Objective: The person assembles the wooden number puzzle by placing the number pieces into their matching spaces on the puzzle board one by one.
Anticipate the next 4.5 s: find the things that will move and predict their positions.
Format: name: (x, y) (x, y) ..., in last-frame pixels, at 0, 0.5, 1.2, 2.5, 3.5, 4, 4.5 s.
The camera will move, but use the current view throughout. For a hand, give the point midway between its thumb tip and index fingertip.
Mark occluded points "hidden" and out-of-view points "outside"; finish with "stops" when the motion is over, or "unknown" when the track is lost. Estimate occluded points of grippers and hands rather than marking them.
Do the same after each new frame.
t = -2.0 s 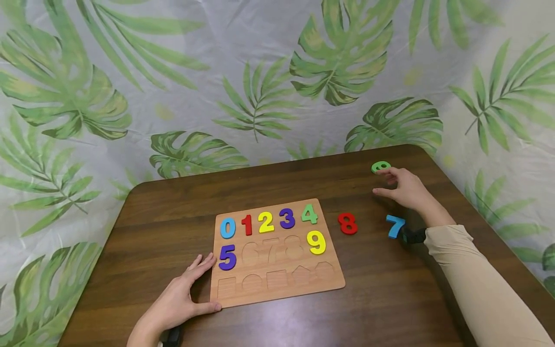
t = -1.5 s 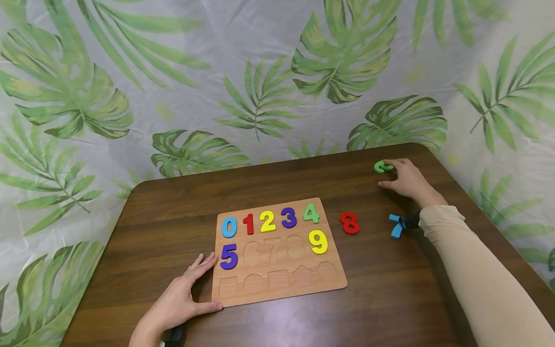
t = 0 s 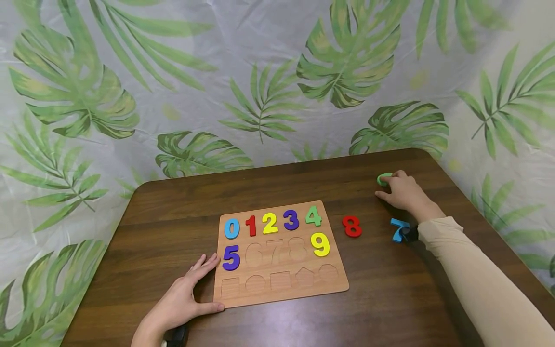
green wooden number 6: (385, 179) (381, 190) (378, 192) (376, 190) (373, 191) (369, 190) (361, 188)
right hand: (382, 185) (378, 192) (378, 193) (375, 189) (372, 192) (367, 190) (360, 188)

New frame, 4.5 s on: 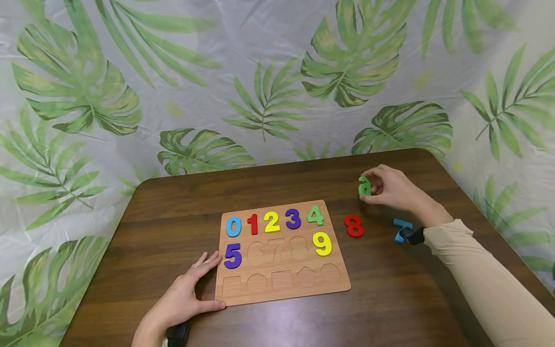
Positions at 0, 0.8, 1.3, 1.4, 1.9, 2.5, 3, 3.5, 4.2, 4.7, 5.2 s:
green wooden number 6: (364, 188) (344, 193) (328, 197) (325, 200) (303, 208) (289, 218) (280, 226) (270, 239) (257, 248) stops
right hand: (363, 188) (344, 192) (329, 199) (325, 201) (304, 209) (291, 220) (282, 225) (272, 238) (260, 248) stops

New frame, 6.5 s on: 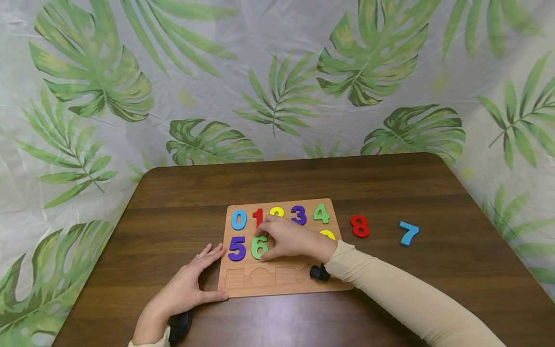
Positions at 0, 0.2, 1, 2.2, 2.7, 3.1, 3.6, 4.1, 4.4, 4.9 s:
right hand: (262, 248) (261, 248) (288, 228) (391, 211) (407, 222) (406, 226) (407, 232) (405, 234) (405, 234) (410, 234)

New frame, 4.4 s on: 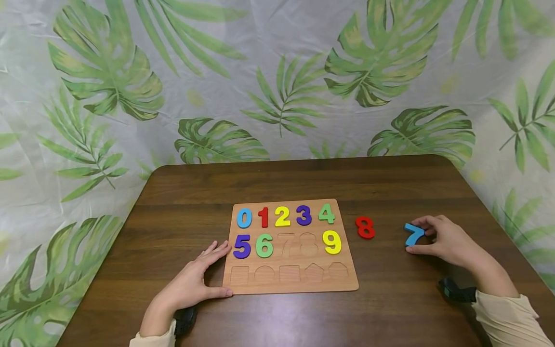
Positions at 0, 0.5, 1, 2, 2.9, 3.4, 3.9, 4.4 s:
light blue wooden number 7: (415, 233) (416, 233) (413, 231) (386, 221) (365, 218) (347, 221) (327, 229) (309, 236)
right hand: (411, 236) (416, 237) (412, 234) (386, 223) (365, 220) (349, 222) (329, 233) (312, 239)

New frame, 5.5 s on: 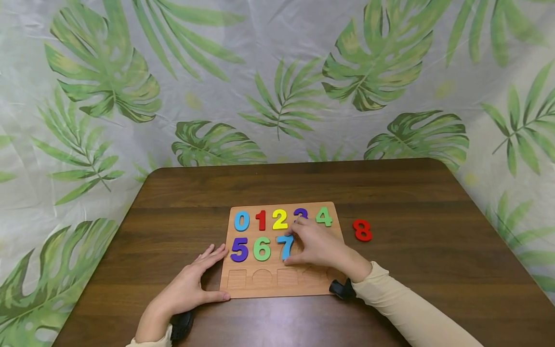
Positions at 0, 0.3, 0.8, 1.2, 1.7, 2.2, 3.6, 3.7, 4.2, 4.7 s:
right hand: (288, 249) (286, 249) (286, 248) (286, 249) (286, 250) (290, 243) (351, 225) (353, 227) (362, 230) (362, 229)

